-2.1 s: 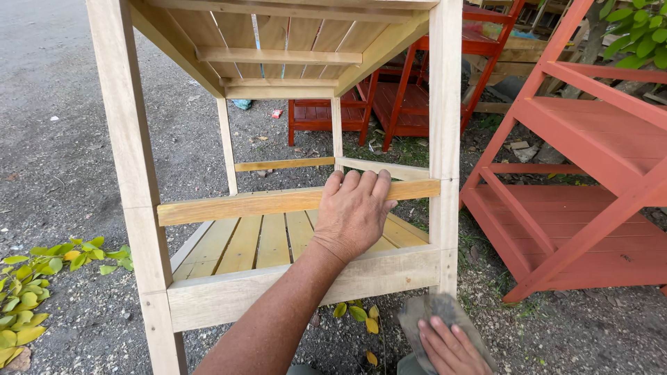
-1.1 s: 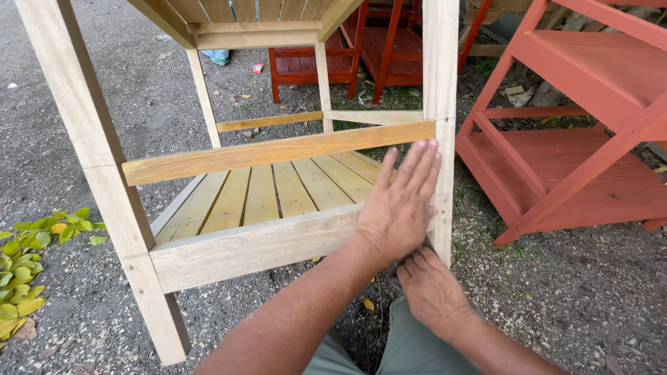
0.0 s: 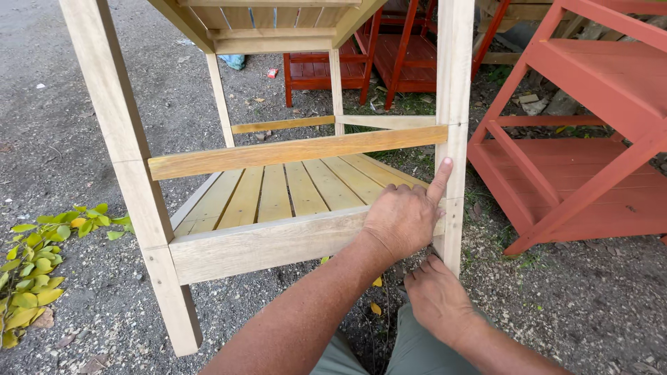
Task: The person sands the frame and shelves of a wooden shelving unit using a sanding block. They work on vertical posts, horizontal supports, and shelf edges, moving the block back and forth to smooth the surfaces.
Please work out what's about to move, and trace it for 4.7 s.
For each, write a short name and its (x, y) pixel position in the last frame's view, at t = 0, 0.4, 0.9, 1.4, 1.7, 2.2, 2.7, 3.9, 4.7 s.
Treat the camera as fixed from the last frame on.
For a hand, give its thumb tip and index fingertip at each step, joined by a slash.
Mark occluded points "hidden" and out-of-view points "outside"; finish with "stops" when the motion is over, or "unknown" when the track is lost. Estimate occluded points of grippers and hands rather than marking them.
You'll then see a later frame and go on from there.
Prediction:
gray sandpaper sheet: (421, 267) (418, 264) (417, 261) (426, 287) (431, 275) (426, 277) (501, 259) (466, 186) (451, 172)
left hand: (441, 216)/(443, 160) (441, 218)/(444, 162) (441, 219)/(444, 162) (442, 218)/(444, 162) (440, 219)/(442, 162) (441, 220)/(444, 163) (431, 220)/(447, 164) (424, 201)/(434, 166) (422, 194)/(429, 156)
right hand: (412, 284)/(414, 279) (412, 277)/(413, 271) (421, 289)/(418, 284) (430, 305)/(426, 299) (443, 307)/(431, 296) (423, 299)/(419, 292) (494, 293)/(490, 266) (449, 213)/(430, 179) (422, 204)/(414, 192)

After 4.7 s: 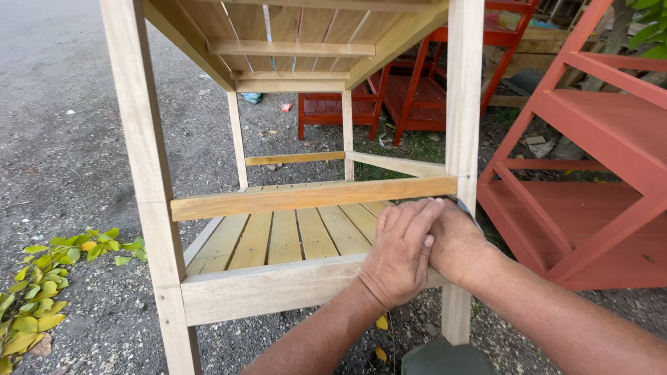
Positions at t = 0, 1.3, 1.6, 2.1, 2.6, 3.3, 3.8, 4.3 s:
gray sandpaper sheet: (459, 211) (471, 219) (484, 242) (457, 301) (463, 241) (465, 82) (474, 52) (457, 97)
left hand: (431, 237)/(438, 199) (431, 239)/(437, 201) (429, 238)/(435, 201) (418, 232)/(432, 199) (416, 205)/(419, 170) (421, 197)/(408, 203) (432, 218)/(407, 205) (435, 214)/(406, 204)
right hand: (429, 242)/(421, 230) (424, 235)/(419, 227) (451, 260)/(443, 257) (430, 336)/(436, 295) (448, 263)/(451, 226) (446, 125)/(442, 84) (448, 100)/(439, 62) (454, 137)/(438, 141)

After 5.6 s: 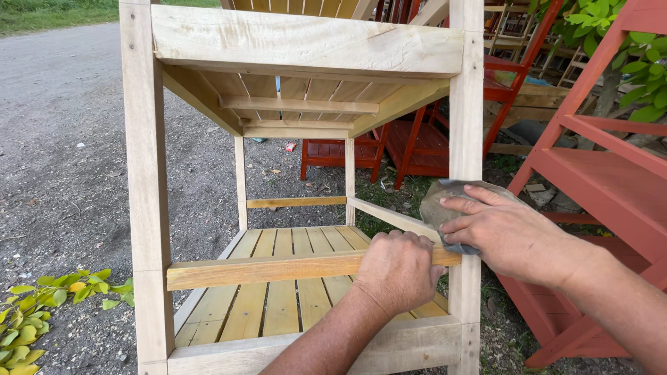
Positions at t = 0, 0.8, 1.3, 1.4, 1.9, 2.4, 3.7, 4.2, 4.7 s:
gray sandpaper sheet: (464, 211) (463, 206) (470, 222) (478, 228) (481, 227) (478, 257) (462, 170) (457, 172) (458, 178)
left hand: (442, 275)/(414, 258) (438, 275)/(410, 259) (442, 273)/(415, 259) (443, 276)/(417, 260) (441, 274)/(415, 258) (435, 273)/(411, 259) (436, 186)/(429, 144) (431, 180)/(424, 144) (428, 177)/(421, 143)
right hand: (475, 243)/(444, 240) (474, 254)/(434, 227) (467, 255)/(442, 222) (464, 261)/(443, 227) (462, 264)/(456, 228) (457, 294)/(455, 258) (434, 200)/(431, 165) (440, 205)/(438, 193) (441, 207)/(437, 189)

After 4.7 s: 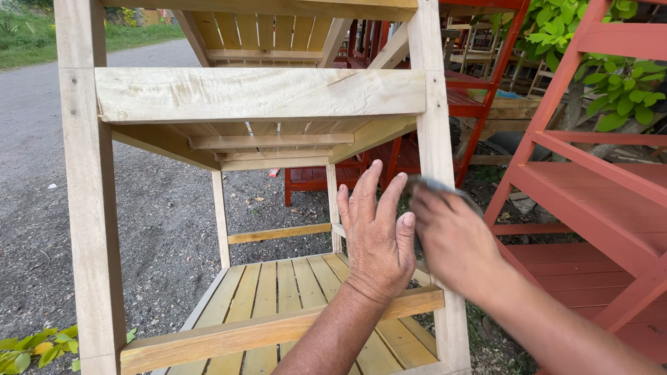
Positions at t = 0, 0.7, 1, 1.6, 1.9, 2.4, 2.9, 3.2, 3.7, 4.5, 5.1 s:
gray sandpaper sheet: (440, 204) (439, 188) (441, 191) (448, 220) (442, 188) (443, 172) (471, 194) (487, 287) (483, 176) (484, 218) (475, 173)
left hand: (408, 210)/(399, 175) (400, 205)/(392, 175) (400, 206)/(395, 176) (416, 211)/(409, 184) (409, 207)/(401, 174) (415, 207)/(406, 176) (419, 206)/(413, 181) (423, 207)/(418, 185) (423, 215)/(420, 189) (433, 215)/(425, 190) (421, 208)/(416, 187)
right hand: (425, 235)/(420, 216) (435, 227)/(423, 215) (432, 231)/(416, 219) (437, 254)/(426, 233) (443, 228)/(417, 201) (437, 202)/(446, 161) (465, 209)/(454, 205) (479, 295)/(477, 281) (474, 186)/(464, 172) (472, 221)/(466, 203) (467, 181)/(456, 174)

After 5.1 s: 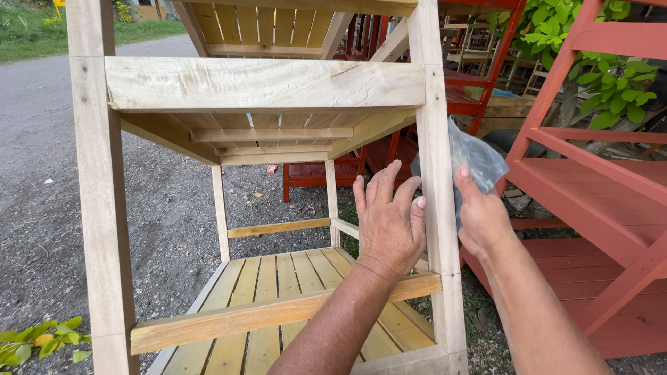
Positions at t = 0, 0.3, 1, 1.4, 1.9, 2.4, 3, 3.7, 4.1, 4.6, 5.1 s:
gray sandpaper sheet: (472, 167) (483, 273) (479, 287) (483, 287) (480, 294) (483, 318) (482, 316) (487, 335) (484, 340) (488, 366) outside
left hand: (419, 199)/(415, 179) (420, 197)/(415, 178) (420, 193)/(414, 176) (424, 194)/(418, 178) (456, 268)/(446, 213) (453, 247)/(409, 196) (452, 246)/(411, 201) (455, 246)/(414, 200) (458, 261)/(423, 207) (457, 256)/(422, 201) (459, 253)/(424, 201)
right hand: (464, 174)/(453, 168) (471, 267)/(473, 254) (469, 293)/(465, 290) (471, 290)/(468, 294) (468, 299)/(467, 290) (470, 323)/(480, 319) (468, 315)/(479, 317) (474, 341)/(486, 342) (472, 349)/(481, 348) (476, 365)/outside outside

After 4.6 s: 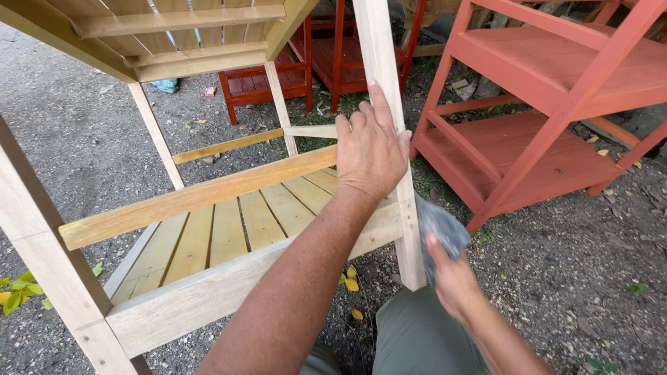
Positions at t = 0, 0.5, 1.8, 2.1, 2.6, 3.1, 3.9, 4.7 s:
gray sandpaper sheet: (440, 231) (445, 243) (440, 257) (447, 258) (447, 217) (419, 205) (407, 189) (411, 264)
left hand: (405, 136)/(368, 84) (407, 133)/(369, 83) (410, 135)/(374, 85) (412, 137)/(374, 87) (413, 137)/(376, 87) (409, 130)/(371, 81) (394, 127)/(371, 153) (391, 127)/(372, 157)
right hand: (429, 231)/(454, 237) (433, 240)/(444, 240) (436, 261)/(435, 265) (438, 256)/(448, 255) (438, 226)/(439, 224) (412, 231)/(419, 200) (400, 223)/(402, 186) (405, 287)/(406, 250)

